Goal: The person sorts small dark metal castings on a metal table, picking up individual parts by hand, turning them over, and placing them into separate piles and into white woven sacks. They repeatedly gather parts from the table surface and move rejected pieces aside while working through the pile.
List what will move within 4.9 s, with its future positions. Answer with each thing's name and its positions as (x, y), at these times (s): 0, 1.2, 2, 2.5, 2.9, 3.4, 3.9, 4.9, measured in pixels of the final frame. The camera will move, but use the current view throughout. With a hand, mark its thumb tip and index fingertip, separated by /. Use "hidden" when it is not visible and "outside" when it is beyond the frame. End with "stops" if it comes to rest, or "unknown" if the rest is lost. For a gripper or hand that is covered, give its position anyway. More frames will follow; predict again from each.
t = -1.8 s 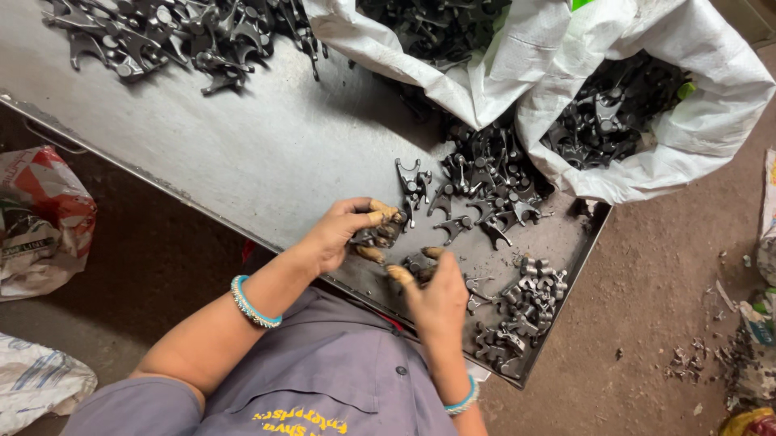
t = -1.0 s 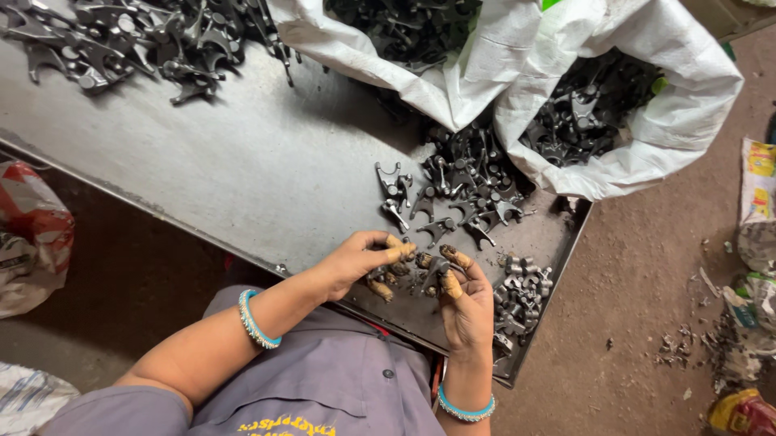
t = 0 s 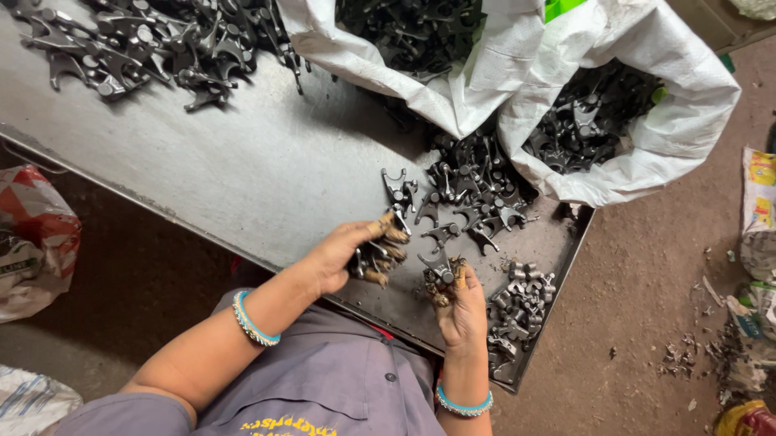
handful of dark fork castings: (373, 256) (388, 240) (377, 229) (385, 225) (381, 239) (366, 240) (390, 254) (358, 234)
dark metal fork casting: (443, 233) (446, 214) (412, 205) hidden hidden hidden hidden hidden
dark metal fork casting: hidden hidden hidden hidden (414, 207) (412, 233) (454, 254) hidden
left hand: (385, 219)/(402, 234) (389, 198)/(422, 212) (374, 180)/(399, 192) (405, 207)/(401, 193) (402, 209)/(403, 219) (383, 219)/(388, 226) (407, 226)/(416, 234) (370, 194)/(386, 204)
right hand: (459, 267)/(450, 264) (423, 235)/(438, 193) (415, 218)/(424, 200) (445, 253)/(466, 239) (431, 247)/(447, 229) (405, 243)/(414, 228) (474, 256)/(464, 249) (407, 241)/(427, 226)

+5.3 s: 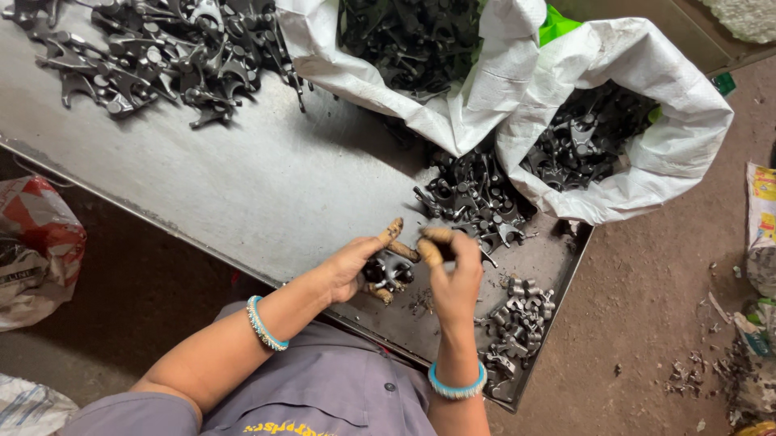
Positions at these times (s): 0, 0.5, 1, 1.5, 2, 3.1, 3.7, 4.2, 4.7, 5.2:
handful of dark fork castings: hidden hidden hidden (385, 250) (365, 248) (357, 250) (373, 265) (350, 234) (360, 242) (390, 256)
dark metal fork casting: hidden (413, 226) (420, 247) hidden hidden hidden hidden hidden hidden hidden
dark metal fork casting: hidden hidden hidden hidden hidden (404, 250) (404, 250) (405, 256) (435, 273) hidden
left hand: (400, 223)/(417, 250) (414, 46)/(431, 28) (399, 228)/(402, 218) (386, 211)/(408, 223) (381, 205)/(393, 225) (374, 207)/(384, 226) (380, 229)/(401, 247) (342, 189)/(378, 209) (353, 194)/(391, 217) (401, 202)/(423, 240)
right hand: (422, 249)/(427, 236) (419, 240)/(417, 213) (432, 256)/(443, 239) (427, 254)/(434, 239) (432, 236)/(452, 222) (418, 294)/(427, 276) (447, 282)/(441, 276) (392, 269)/(398, 257) (458, 276)/(445, 269) (435, 242)/(457, 223)

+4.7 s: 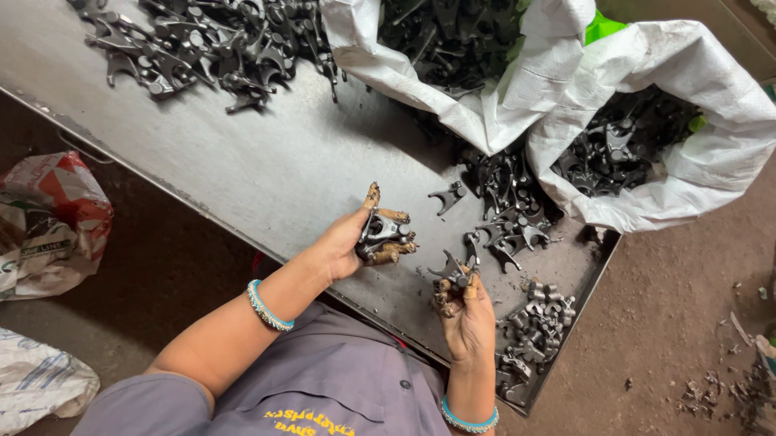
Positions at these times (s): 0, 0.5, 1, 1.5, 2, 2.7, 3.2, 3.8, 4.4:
handful of dark fork castings: (381, 235) (410, 251) hidden hidden hidden hidden hidden hidden hidden
pile of dark fork castings: (206, 46) (206, 46) (206, 46) (206, 46) (206, 46) (206, 46) (231, 3) (277, 51) (326, 47)
dark metal fork casting: (472, 247) (468, 241) (453, 261) (443, 263) (424, 267) hidden hidden hidden hidden
left hand: (376, 187)/(412, 213) (424, 198)/(443, 238) (464, 198)/(459, 166) (426, 261)/(420, 255) (428, 245)/(424, 243) (244, 96)/(180, 35) (202, 87)/outside (324, 190)/(308, 99) outside
right hand: (475, 276)/(462, 268) (455, 241)/(478, 223) (457, 277)/(484, 256) (456, 268)/(464, 253) (430, 270)/(433, 253) (390, 241)/(405, 188) (398, 210)/(391, 187) (369, 225)/(393, 151) (394, 232)/(418, 169)

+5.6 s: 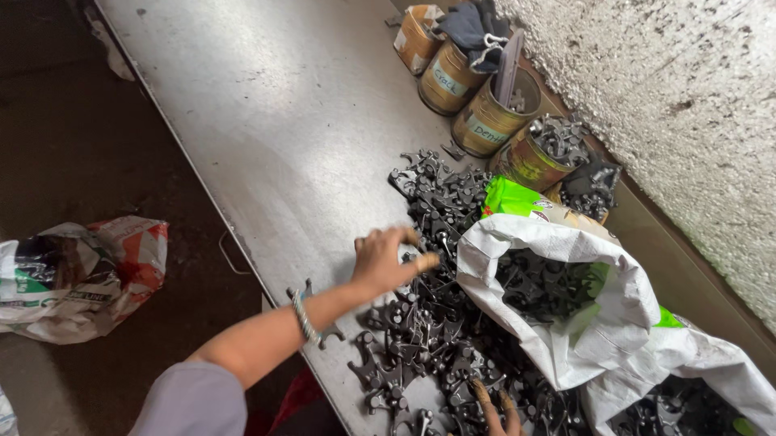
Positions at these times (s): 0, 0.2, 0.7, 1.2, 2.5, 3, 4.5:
pile of dark fork castings: (430, 297) (432, 300) (424, 297) (412, 300) (396, 308) (384, 306) (404, 303)
left hand: (437, 264)/(413, 244) (446, 245)/(406, 199) (419, 230)/(410, 198) (403, 175)/(409, 148) (466, 176)/(455, 163) (424, 230)/(416, 219) (426, 396)/(444, 352)
right hand: (451, 401)/(474, 355) (451, 406)/(474, 363) (437, 431)/(471, 369) (429, 423)/(465, 366) outside/(454, 381) (424, 430)/(456, 370) outside/(483, 418)

